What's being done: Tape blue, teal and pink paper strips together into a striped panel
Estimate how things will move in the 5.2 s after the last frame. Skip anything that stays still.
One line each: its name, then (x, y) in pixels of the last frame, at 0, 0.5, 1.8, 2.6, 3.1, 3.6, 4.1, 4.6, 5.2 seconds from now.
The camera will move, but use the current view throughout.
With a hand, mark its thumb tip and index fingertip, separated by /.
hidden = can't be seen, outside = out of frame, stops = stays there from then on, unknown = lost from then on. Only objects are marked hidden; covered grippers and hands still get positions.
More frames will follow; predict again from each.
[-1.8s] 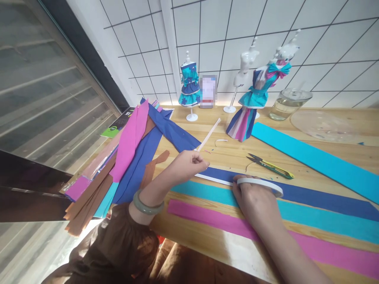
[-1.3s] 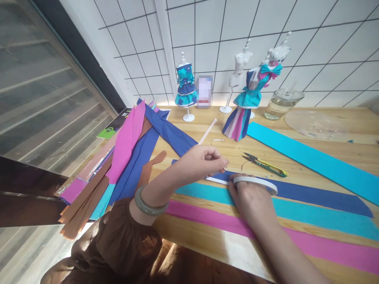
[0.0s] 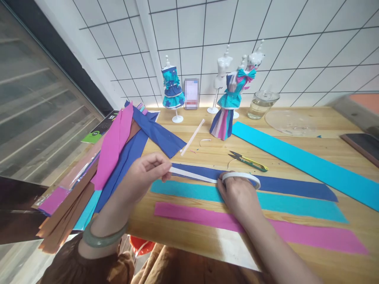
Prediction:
white double-sided tape roll: (241, 179) (242, 181) (241, 180) (241, 180) (241, 179) (241, 180) (242, 181) (248, 179) (265, 176)
white tape backing strip: (191, 174) (193, 168) (187, 181) (196, 180) (202, 180) (199, 170) (204, 175) (210, 180) (212, 181)
left hand: (173, 165)/(167, 173) (180, 151)/(178, 158) (169, 165)/(166, 171) (192, 181)/(185, 186) (209, 171)/(208, 182) (210, 174)/(206, 168) (207, 179)/(210, 177) (203, 178)/(211, 179) (200, 178)/(206, 182)
right hand: (221, 179)/(223, 183) (220, 180)/(223, 183) (220, 179)/(224, 183) (220, 180)/(223, 183) (220, 179)/(223, 183) (222, 178)/(224, 182) (225, 179)/(226, 181) (231, 180)/(231, 176) (247, 182)/(250, 183)

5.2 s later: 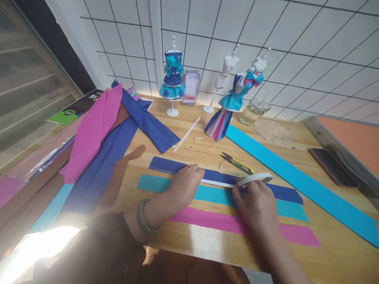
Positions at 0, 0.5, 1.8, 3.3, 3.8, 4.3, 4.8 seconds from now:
white double-sided tape roll: (255, 180) (264, 183) (263, 183) (269, 181) (276, 184) (281, 189) (283, 189)
white tape backing strip: (204, 181) (205, 180) (198, 175) (190, 176) stops
left hand: (193, 177)/(199, 182) (193, 177)/(201, 181) (195, 173)/(201, 175) (239, 191)/(240, 190) (241, 191)/(241, 190) (250, 182)/(245, 179) (254, 181)/(247, 178)
right hand: (238, 184)/(240, 185) (245, 184)/(248, 186) (248, 187)/(248, 189) (256, 189)/(256, 189) (262, 190)/(263, 192) stops

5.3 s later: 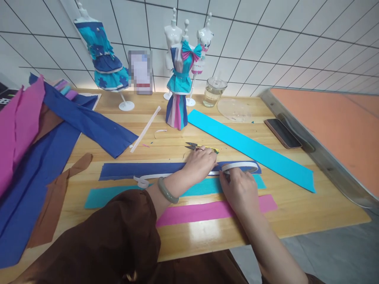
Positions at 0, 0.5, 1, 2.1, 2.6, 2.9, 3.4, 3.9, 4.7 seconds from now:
white double-sided tape roll: (240, 167) (240, 168) (241, 167) (256, 166) (264, 168) (264, 168) (262, 168) (260, 168) (275, 164)
left hand: (217, 165)/(212, 163) (218, 165)/(213, 162) (218, 164)/(213, 162) (220, 171)/(218, 170) (222, 172)/(218, 168) (222, 171)/(218, 168) (222, 171)/(217, 169) (233, 177)/(236, 175) (233, 177)/(243, 174)
right hand: (224, 171)/(227, 177) (224, 171)/(227, 176) (225, 172)/(227, 176) (240, 172)/(242, 170) (244, 172)/(251, 174) (244, 171)/(250, 173) (244, 171)/(248, 173) (245, 171)/(247, 171) (259, 171)/(261, 171)

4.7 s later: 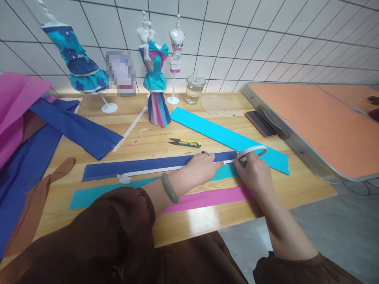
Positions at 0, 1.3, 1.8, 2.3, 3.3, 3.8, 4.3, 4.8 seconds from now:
white double-sided tape roll: (252, 152) (258, 151) (246, 149) (242, 151) stops
white tape backing strip: (125, 178) (125, 178) (125, 178) (125, 178) (173, 178) (231, 166) (255, 162) (264, 166)
left hand: (213, 167)/(223, 164) (213, 167)/(223, 165) (149, 163)/(158, 159) (112, 175)/(121, 167) (97, 172)/(107, 160) (99, 169)/(108, 159) (99, 167)/(104, 157) (97, 170)/(103, 162)
right hand: (238, 160)/(240, 159) (242, 158)/(246, 160) (242, 159)/(244, 158) (222, 164)/(226, 157) (171, 180)/(171, 184) (233, 167)/(231, 166) (261, 163)/(259, 164) (273, 169)/(268, 166)

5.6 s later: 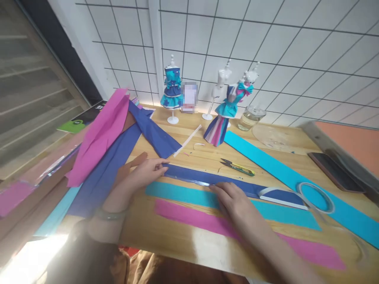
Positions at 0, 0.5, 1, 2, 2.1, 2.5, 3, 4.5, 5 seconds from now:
left hand: (168, 168)/(169, 164) (167, 168)/(169, 163) (163, 163)/(166, 158) (150, 160)/(151, 157) (152, 162)/(153, 160) (152, 170)/(149, 171) (153, 183)/(147, 185) (151, 176)/(151, 166) (151, 174)/(151, 165)
right hand: (222, 199)/(209, 188) (188, 182)/(176, 176) (188, 183)/(176, 176) (189, 184)/(175, 177) (189, 184)/(176, 176) (202, 179)/(192, 173) (225, 199)/(222, 199) unknown

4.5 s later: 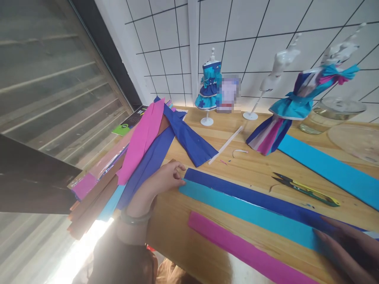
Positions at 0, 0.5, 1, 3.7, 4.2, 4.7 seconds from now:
narrow teal paper strip: (266, 220) (264, 217) (268, 216) (277, 217) (275, 217) (278, 222)
left hand: (185, 183)/(185, 172) (186, 181)/(185, 171) (186, 178)/(187, 169) stops

